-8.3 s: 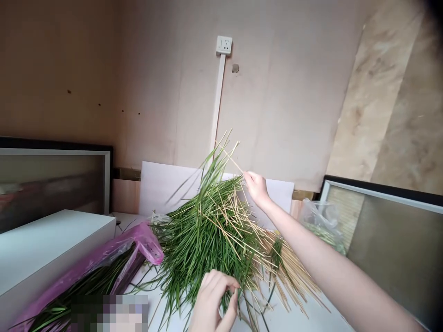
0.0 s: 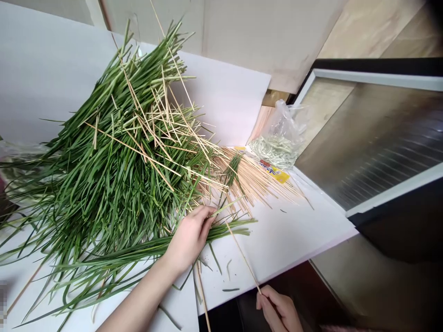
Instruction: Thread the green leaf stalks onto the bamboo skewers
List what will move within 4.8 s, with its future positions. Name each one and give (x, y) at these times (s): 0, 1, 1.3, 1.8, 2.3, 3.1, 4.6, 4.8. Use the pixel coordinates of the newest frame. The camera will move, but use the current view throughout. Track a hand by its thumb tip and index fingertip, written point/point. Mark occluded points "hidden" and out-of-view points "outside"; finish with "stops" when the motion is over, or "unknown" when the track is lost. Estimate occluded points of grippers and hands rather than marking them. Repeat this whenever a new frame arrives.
bunch of long green leaf stalks: (149, 251) (162, 247) stops
single green leaf stalk: hidden (173, 242) (174, 242) (175, 243) (172, 244) (177, 256) (165, 269) (166, 270)
left hand: (215, 216)/(220, 215) (222, 223)/(231, 221) (224, 223)/(231, 220) (223, 224)/(229, 224) (224, 228)/(228, 228) (238, 251)/(240, 258) (225, 225)/(230, 218) (225, 225)/(230, 219)
right hand: (261, 294)/(259, 314) (257, 296)/(243, 315) (257, 295)/(244, 315) (258, 296)/(242, 313) (257, 298)/(243, 316) (258, 297)/(245, 317) (257, 299)/(245, 322) (257, 299)/(247, 324)

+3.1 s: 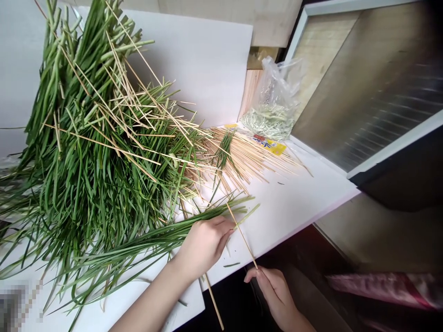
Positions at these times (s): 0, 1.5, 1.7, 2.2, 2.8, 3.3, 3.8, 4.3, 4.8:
single green leaf stalk: (173, 245) (166, 258) (166, 259) (167, 259) (167, 260) (168, 260) (169, 261) (171, 254) (170, 259)
left hand: (232, 232)/(236, 237) (216, 209)/(221, 201) (216, 209)/(221, 202) (216, 209)/(221, 202) (216, 210)/(225, 204) (218, 212)/(227, 206) (217, 209)/(222, 208) (238, 237)/(240, 238) (223, 224)/(225, 222)
right hand: (257, 269)/(247, 287) (256, 271)/(248, 291) (257, 270)/(250, 292) (257, 270)/(253, 294) (257, 270)/(254, 295) stops

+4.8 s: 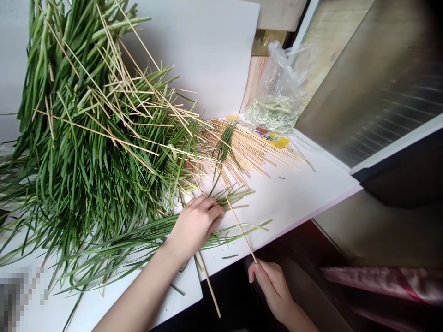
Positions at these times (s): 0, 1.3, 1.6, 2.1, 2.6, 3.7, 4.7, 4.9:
left hand: (222, 217)/(224, 215) (216, 200)/(219, 199) (216, 200)/(219, 200) (219, 205)/(224, 204) (214, 200)/(218, 200) (213, 200)/(217, 201) (215, 202)/(219, 204) (216, 203)/(220, 205)

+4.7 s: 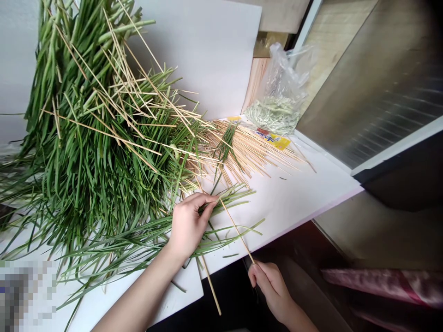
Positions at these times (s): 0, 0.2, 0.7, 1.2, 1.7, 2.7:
single green leaf stalk: (169, 226) (170, 227) (173, 233) (172, 240) (167, 243) (168, 243)
left hand: (216, 201)/(220, 203) (217, 202)/(221, 204) (224, 212)/(229, 215) (222, 214)/(226, 210) (214, 199)/(214, 197) (217, 203)/(218, 207)

